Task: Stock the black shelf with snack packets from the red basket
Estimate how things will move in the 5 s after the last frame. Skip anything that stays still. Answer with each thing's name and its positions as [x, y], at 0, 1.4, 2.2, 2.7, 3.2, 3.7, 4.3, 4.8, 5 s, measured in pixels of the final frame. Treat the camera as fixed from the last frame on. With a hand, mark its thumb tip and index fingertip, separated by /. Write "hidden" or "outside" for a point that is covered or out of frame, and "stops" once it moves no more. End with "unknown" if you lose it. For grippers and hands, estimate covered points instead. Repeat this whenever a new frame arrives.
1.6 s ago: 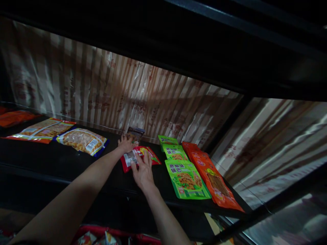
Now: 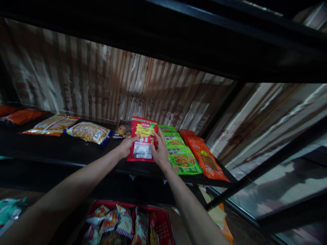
red snack packet with yellow sticks picture: [143, 140] [146, 154] [142, 141] [144, 139] [145, 141] [143, 145] [145, 145] [148, 160] [141, 168]
left hand: [141, 136]/[142, 136] [146, 137]/[148, 137] [135, 139]/[138, 138] [136, 145]/[139, 144] [135, 147]/[138, 145] [132, 152]/[135, 150] [139, 161]/[142, 157] [125, 152]/[127, 154] [126, 147]/[130, 146]
right hand: [152, 144]/[151, 135] [157, 146]/[156, 145] [151, 150]/[149, 149] [156, 148]/[152, 148] [157, 154]/[158, 145] [156, 159]/[159, 148] [144, 160]/[145, 149] [154, 172]/[151, 166] [150, 184]/[145, 178]

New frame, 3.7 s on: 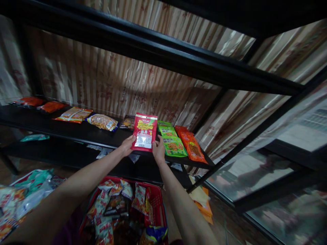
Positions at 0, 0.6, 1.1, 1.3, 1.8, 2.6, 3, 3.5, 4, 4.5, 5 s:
red snack packet with yellow sticks picture: [145, 133] [147, 132] [148, 141] [143, 147] [141, 150] [143, 150] [144, 151] [139, 145] [143, 141] [144, 146] [140, 143]
left hand: [137, 136]/[140, 135] [143, 139]/[145, 137] [134, 133]/[135, 135] [135, 130]/[138, 129] [138, 132]/[137, 132] [134, 148]/[137, 145] [135, 153]/[136, 150] [132, 146]/[131, 145] [135, 140]/[135, 139] [135, 142]/[135, 139] [134, 141]/[134, 136]
right hand: [154, 142]/[157, 135] [146, 139]/[147, 133] [152, 145]/[150, 143] [149, 152]/[147, 150] [149, 152]/[147, 147] [157, 137]/[158, 137] [155, 137]/[158, 136] [152, 147]/[151, 147] [141, 159]/[144, 161] [140, 161]/[143, 160] [149, 159]/[150, 159]

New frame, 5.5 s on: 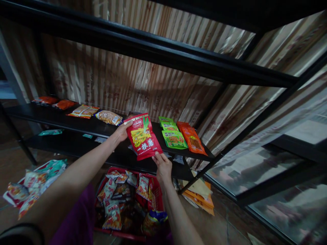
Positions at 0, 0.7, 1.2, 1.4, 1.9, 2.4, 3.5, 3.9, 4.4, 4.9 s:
red snack packet with yellow sticks picture: [143, 136] [145, 143] [148, 144] [149, 144] [153, 140] [148, 136] [146, 137] [144, 137] [144, 141] [142, 149]
left hand: [135, 123]/[136, 122] [143, 126]/[141, 124] [144, 126]/[142, 123] [146, 126]/[143, 125] [146, 134]/[141, 125] [140, 130]/[146, 130] [139, 131]/[143, 131] [137, 132]/[144, 131] [137, 134]/[144, 135] [136, 144]/[141, 145]
right hand: [155, 152]/[156, 154] [163, 152]/[163, 154] [166, 153]/[165, 155] [167, 154]/[168, 155] [166, 152]/[164, 151] [148, 161]/[141, 157] [152, 153]/[159, 145] [149, 156]/[153, 146] [151, 158]/[153, 150] [155, 160]/[154, 158]

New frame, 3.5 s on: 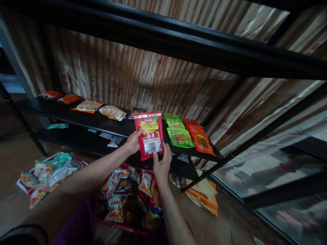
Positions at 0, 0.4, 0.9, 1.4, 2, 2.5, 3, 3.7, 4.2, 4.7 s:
red snack packet with yellow sticks picture: [150, 135] [148, 135] [147, 139] [145, 147] [149, 145] [158, 143] [151, 146] [159, 120] stops
left hand: [143, 128]/[147, 128] [141, 129]/[148, 129] [140, 131]/[147, 132] [139, 141]/[145, 142] [142, 147]/[145, 144] [144, 151]/[147, 145] [142, 149]/[141, 151] [151, 121]/[150, 121] [154, 118]/[154, 118] [154, 120]/[153, 118]
right hand: [156, 152]/[163, 144] [152, 155]/[157, 145] [154, 157]/[157, 149] [159, 159]/[157, 157] [159, 161]/[160, 156] [157, 159]/[155, 154] [156, 159]/[155, 158] [162, 128]/[163, 129] [161, 122]/[161, 122] [159, 122]/[160, 121]

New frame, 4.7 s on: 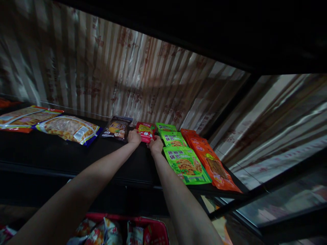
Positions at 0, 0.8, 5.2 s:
white and orange snack packet: [134, 234] [134, 234] [146, 240]
left hand: [142, 134]/[141, 132] [143, 140]/[139, 136] outside
right hand: [150, 137]/[152, 135] [152, 141]/[153, 137] outside/[152, 243]

